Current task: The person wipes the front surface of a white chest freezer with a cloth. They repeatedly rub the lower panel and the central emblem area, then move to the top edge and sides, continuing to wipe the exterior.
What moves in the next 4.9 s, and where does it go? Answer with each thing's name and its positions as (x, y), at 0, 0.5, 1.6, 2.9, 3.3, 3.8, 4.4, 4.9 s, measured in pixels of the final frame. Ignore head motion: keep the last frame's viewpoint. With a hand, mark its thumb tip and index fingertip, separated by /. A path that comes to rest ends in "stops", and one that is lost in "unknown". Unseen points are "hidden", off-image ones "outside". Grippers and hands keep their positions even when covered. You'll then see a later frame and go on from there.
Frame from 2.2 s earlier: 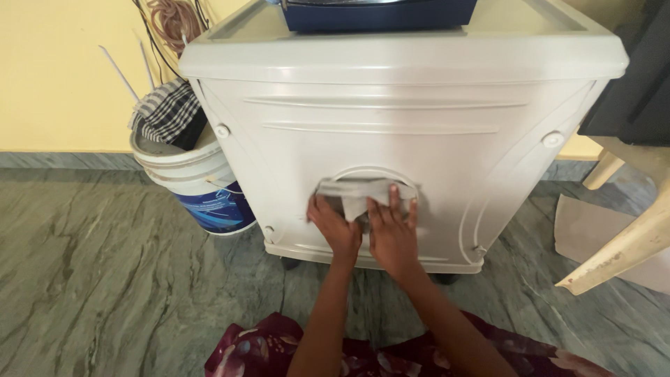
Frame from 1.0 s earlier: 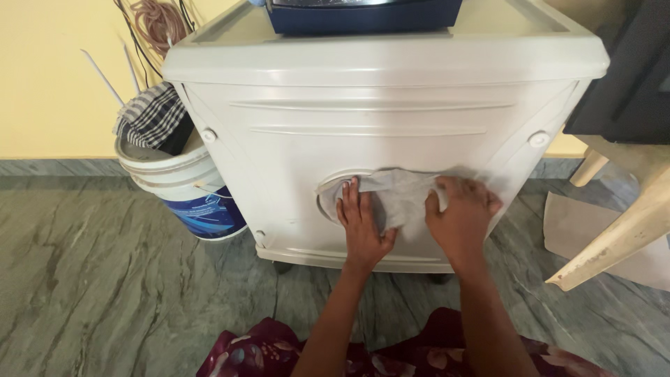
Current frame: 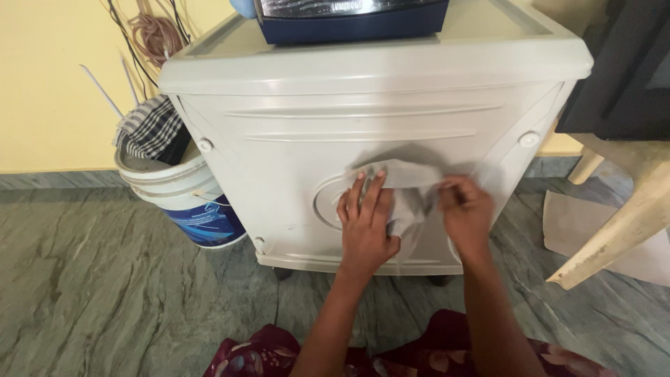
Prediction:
light grey cleaning cloth: (406, 193) (439, 185) (276, 145) (356, 82) (232, 88) (401, 89) (485, 101) (248, 119)
left hand: (392, 229)/(390, 187) (415, 226)/(394, 186) (302, 186)/(260, 179) (331, 59)/(298, 50) (202, 71)/(174, 42) (374, 72)/(347, 36) (469, 118)/(496, 63) (241, 128)/(225, 92)
right hand: (444, 189)/(437, 185) (443, 182)/(476, 158) (268, 153)/(242, 122) (371, 54)/(393, 46) (232, 63)/(262, 47) (427, 73)/(448, 33) (494, 134)/(514, 78) (278, 148)/(257, 105)

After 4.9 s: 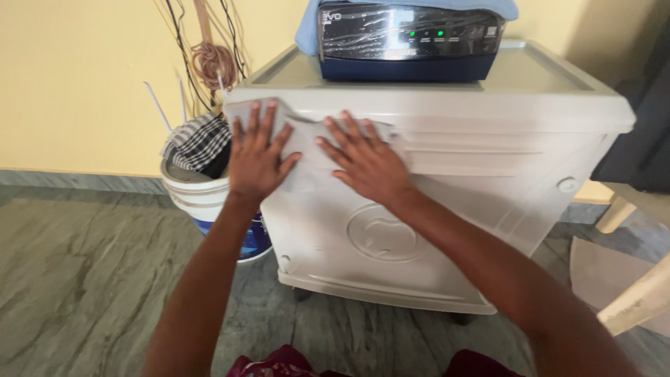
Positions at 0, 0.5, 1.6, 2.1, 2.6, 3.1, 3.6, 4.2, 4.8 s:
light grey cleaning cloth: (308, 147) (329, 169) (370, 172) (301, 225) (310, 265) (325, 193) (470, 206) (465, 285) (398, 298)
left hand: (300, 154)/(290, 122) (334, 188)/(320, 155) (354, 201)/(364, 165) (298, 244)/(283, 214) (309, 291)/(297, 257) (336, 218)/(308, 185) (459, 235)/(458, 194) (459, 307)/(470, 281) (368, 311)/(369, 307)
right hand: (332, 175)/(319, 136) (359, 180)/(336, 156) (378, 193)/(380, 157) (306, 237)/(290, 213) (336, 269)/(310, 261) (346, 217)/(328, 192) (486, 221)/(477, 194) (495, 299)/(482, 279) (439, 307)/(413, 299)

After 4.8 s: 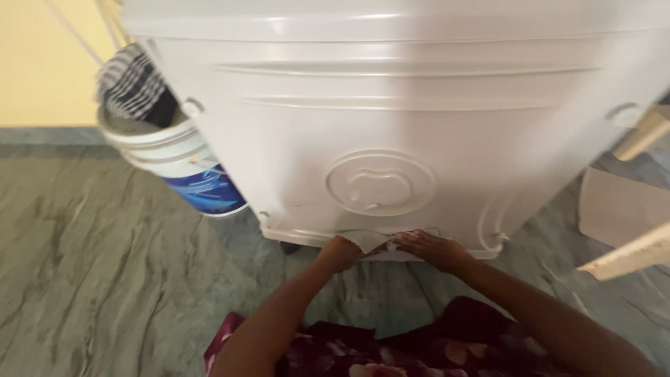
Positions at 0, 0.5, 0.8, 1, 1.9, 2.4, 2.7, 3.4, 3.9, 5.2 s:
light grey cleaning cloth: (381, 244) (281, 229) (306, 233) (361, 230) (615, 63) (538, 143) (505, 197) (439, 241) (370, 236) (282, 236)
left hand: (350, 258)/(351, 253) (252, 239)/(273, 229) (283, 250)/(295, 231) (335, 251)/(355, 230) (567, 104)/(611, 47) (506, 171)/(510, 145) (481, 214)/(490, 195) (417, 262)/(424, 242) (365, 251)/(357, 239) (266, 223)/(270, 235)
right hand: (424, 252)/(397, 246) (323, 238)/(292, 234) (345, 247)/(320, 234) (387, 248)/(370, 227) (613, 81)/outside (538, 154)/(581, 122) (501, 202)/(543, 185) (445, 249)/(452, 233) (389, 254)/(377, 235) (374, 250)/(363, 237)

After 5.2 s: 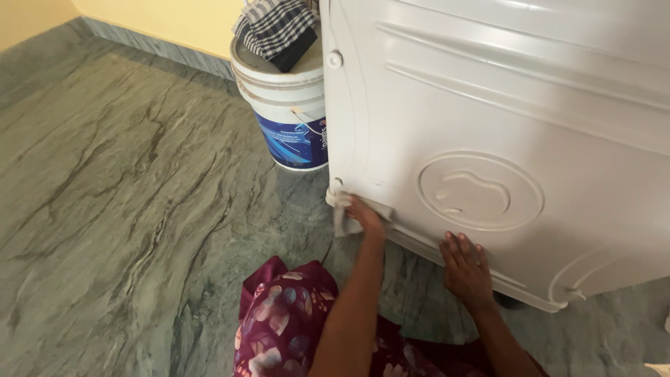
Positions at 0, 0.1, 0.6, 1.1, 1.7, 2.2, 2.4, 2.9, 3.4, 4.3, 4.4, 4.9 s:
light grey cleaning cloth: (356, 213) (343, 207) (384, 189) (405, 157) (566, 198) (571, 209) (569, 206) (614, 206) (616, 251) (658, 256) (652, 268) (548, 279)
left hand: (349, 194)/(344, 207) (332, 190)/(334, 198) (391, 170)/(362, 177) (437, 165)/(408, 144) (561, 218)/(535, 186) (565, 244)/(581, 204) (570, 243)/(586, 202) (578, 243)/(591, 199) (572, 289)/(598, 255) (595, 289)/(621, 247) (576, 286)/(595, 251) (499, 276)/(500, 265)
right hand: (451, 259)/(445, 242) (452, 261)/(444, 246) (450, 258)/(445, 249) (467, 226)/(461, 211) (645, 209)/(650, 204) (645, 201)/(656, 207) (629, 211)/(638, 221) outside (654, 264)/outside (640, 247)/outside (617, 258)/outside (520, 265)/(565, 283)

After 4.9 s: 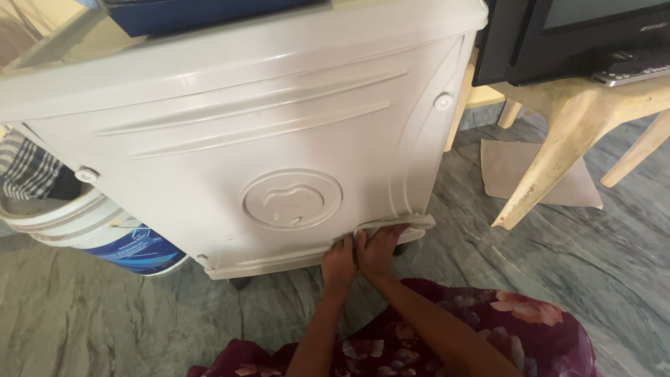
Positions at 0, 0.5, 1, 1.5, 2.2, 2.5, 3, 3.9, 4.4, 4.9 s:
light grey cleaning cloth: (381, 227) (384, 237) (375, 233) (377, 179) (300, 244) (299, 242) (342, 215) (315, 213) (324, 235) (327, 237)
left hand: (353, 249)/(348, 240) (360, 250)/(355, 244) (344, 240)/(339, 238) (353, 234)/(342, 220) (281, 249)/(263, 245) (267, 242)/(256, 241) (328, 223)/(324, 227) (303, 210)/(301, 205) (307, 238)/(296, 238) (310, 238)/(305, 240)
right hand: (359, 231)/(392, 222) (386, 231)/(412, 219) (350, 241)/(370, 229) (366, 184)/(387, 159) (315, 258)/(307, 243) (322, 246)/(315, 233) (350, 227)/(337, 211) (325, 201)/(337, 196) (326, 207)/(337, 209) (329, 207)/(338, 207)

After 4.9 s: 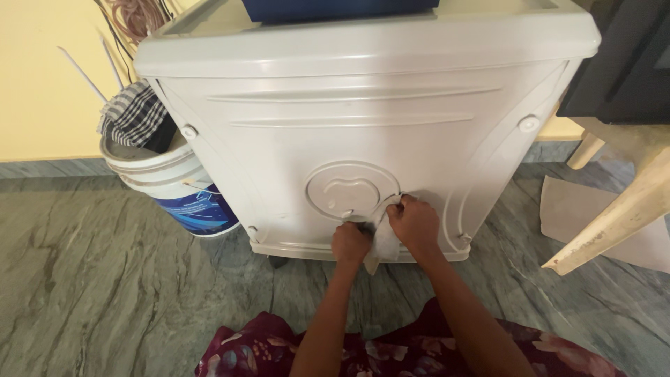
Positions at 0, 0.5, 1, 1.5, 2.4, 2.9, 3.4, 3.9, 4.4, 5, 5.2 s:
light grey cleaning cloth: (382, 235) (387, 222) (376, 195) (383, 186) (348, 197) (343, 205) (332, 207) (339, 188) (423, 183) (481, 192) (483, 180)
left hand: (364, 233)/(359, 233) (374, 239)/(374, 235) (334, 185)/(329, 173) (398, 198)/(404, 185) (333, 209)/(307, 204) (352, 209)/(323, 195) (358, 213)/(333, 194) (357, 183)/(325, 157) (417, 215)/(397, 176) (521, 331)/(514, 304) (534, 294)/(526, 278)
right hand: (393, 205)/(401, 207) (393, 205)/(401, 208) (417, 186)/(422, 189) (414, 195)/(420, 197) (361, 213)/(357, 183) (357, 231)/(364, 206) (351, 233)/(361, 210) (366, 206)/(369, 194) (462, 171)/(478, 162) (464, 182)/(510, 170) (450, 177)/(494, 150)

